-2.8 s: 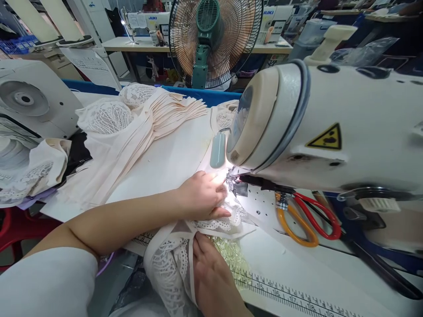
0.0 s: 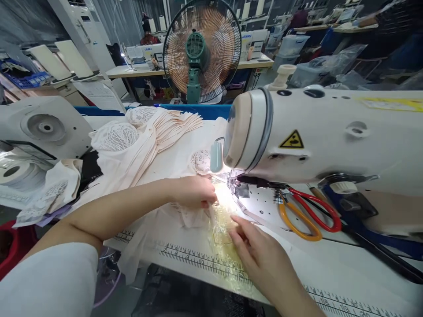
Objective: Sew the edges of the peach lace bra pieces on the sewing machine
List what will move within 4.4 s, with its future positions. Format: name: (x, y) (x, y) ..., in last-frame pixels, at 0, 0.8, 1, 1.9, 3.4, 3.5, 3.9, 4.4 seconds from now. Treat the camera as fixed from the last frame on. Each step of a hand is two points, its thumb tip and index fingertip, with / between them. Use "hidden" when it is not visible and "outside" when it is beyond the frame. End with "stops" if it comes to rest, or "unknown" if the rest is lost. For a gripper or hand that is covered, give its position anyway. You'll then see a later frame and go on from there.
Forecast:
peach lace bra piece: (194, 201) (204, 215) (206, 215) (209, 202) (210, 172) (210, 171) (207, 161) (206, 154)
left hand: (206, 206)/(207, 208) (213, 205)/(214, 201) (209, 207)/(219, 196) (213, 194)/(218, 195) unknown
right hand: (233, 232)/(228, 222) (232, 229)/(225, 224) (234, 225)/(228, 210) (241, 224)/(232, 220) (260, 252)/(235, 231) (263, 254)/(235, 233) (255, 240)/(234, 225) (247, 227)/(231, 209)

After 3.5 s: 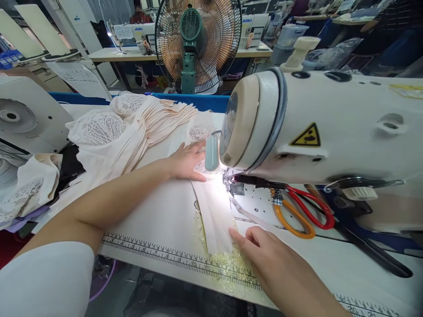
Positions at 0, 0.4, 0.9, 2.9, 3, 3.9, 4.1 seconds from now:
peach lace bra piece: (204, 167) (201, 157) (201, 149) (199, 134) stops
peach lace bra piece: (104, 131) (104, 131) (104, 131) hidden (98, 150) outside (170, 294)
right hand: (256, 253)/(229, 231) (249, 239)/(228, 223) (241, 225)/(225, 207) unknown

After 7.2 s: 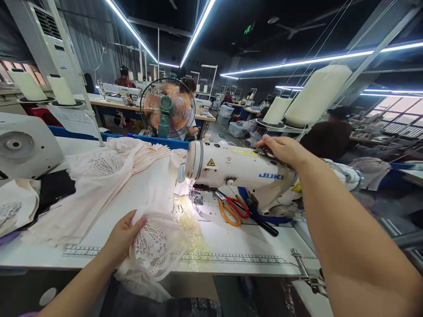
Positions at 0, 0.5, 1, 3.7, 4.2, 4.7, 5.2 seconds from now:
peach lace bra piece: (153, 248) (155, 256) (179, 266) (194, 271) (195, 264) (185, 253) (181, 237)
left hand: (148, 218)/(150, 212) (153, 227)/(155, 224) (172, 250)/(176, 255) (190, 222)/(185, 213) (189, 214)/(183, 208) (193, 223)/(182, 224) (195, 220)/(185, 218)
right hand: (264, 133)/(259, 147) (233, 205)/(227, 210) (190, 244)/(197, 257) unknown

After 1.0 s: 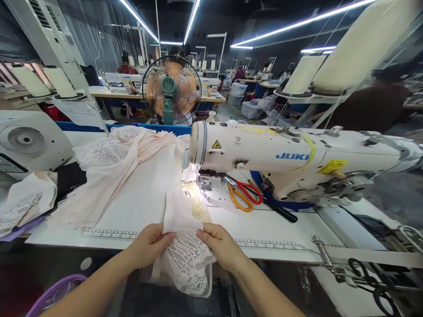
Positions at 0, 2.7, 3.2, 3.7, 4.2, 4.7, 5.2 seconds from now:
peach lace bra piece: (185, 251) (202, 254) (203, 248) (191, 237) (186, 222) (184, 225) (181, 220)
left hand: (177, 236)/(182, 239) (198, 208)/(192, 199) (196, 200)/(191, 195) (200, 209)/(189, 210) (202, 206)/(192, 204) (203, 209)/(193, 203) (204, 207)/(196, 198)

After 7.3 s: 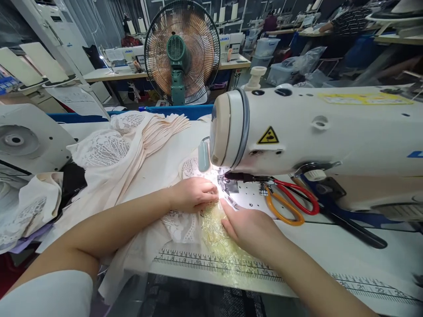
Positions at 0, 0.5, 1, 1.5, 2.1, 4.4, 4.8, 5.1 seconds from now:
peach lace bra piece: (182, 211) (184, 201) (185, 205) (197, 215) (199, 211) (199, 175) (200, 167) (198, 163)
left hand: (211, 201)/(219, 202) (211, 189)/(217, 186) (201, 200)/(197, 204) (201, 194)/(207, 191) (207, 198)/(212, 193) unknown
right hand: (229, 219)/(223, 201) (227, 218)/(222, 199) (230, 228)/(225, 210) (219, 224)/(215, 230) (225, 222)/(221, 208) (247, 231)/(229, 212) (253, 242)/(230, 230) (241, 232)/(237, 235)

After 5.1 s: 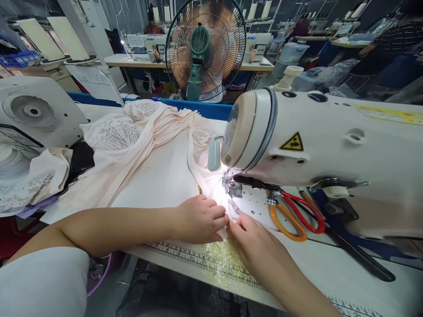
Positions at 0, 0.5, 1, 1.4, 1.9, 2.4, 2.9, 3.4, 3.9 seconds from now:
peach lace bra piece: (206, 160) (204, 152) (204, 146) (205, 144) (204, 136) stops
peach lace bra piece: (120, 137) (120, 137) (120, 137) (120, 137) (120, 137) (101, 136) (165, 282) (187, 272) (190, 267)
left hand: (221, 243)/(222, 223) (215, 214)/(220, 207) (213, 194)/(213, 195) (208, 181)/(210, 184) (202, 156)/(203, 158) (93, 133)/(98, 130) (156, 204)/(173, 206) outside outside
right hand: (238, 236)/(234, 238) (230, 222)/(224, 212) (225, 217)/(221, 191) (226, 218)/(220, 199) (224, 219)/(222, 207) (223, 220)/(219, 209) outside outside outside

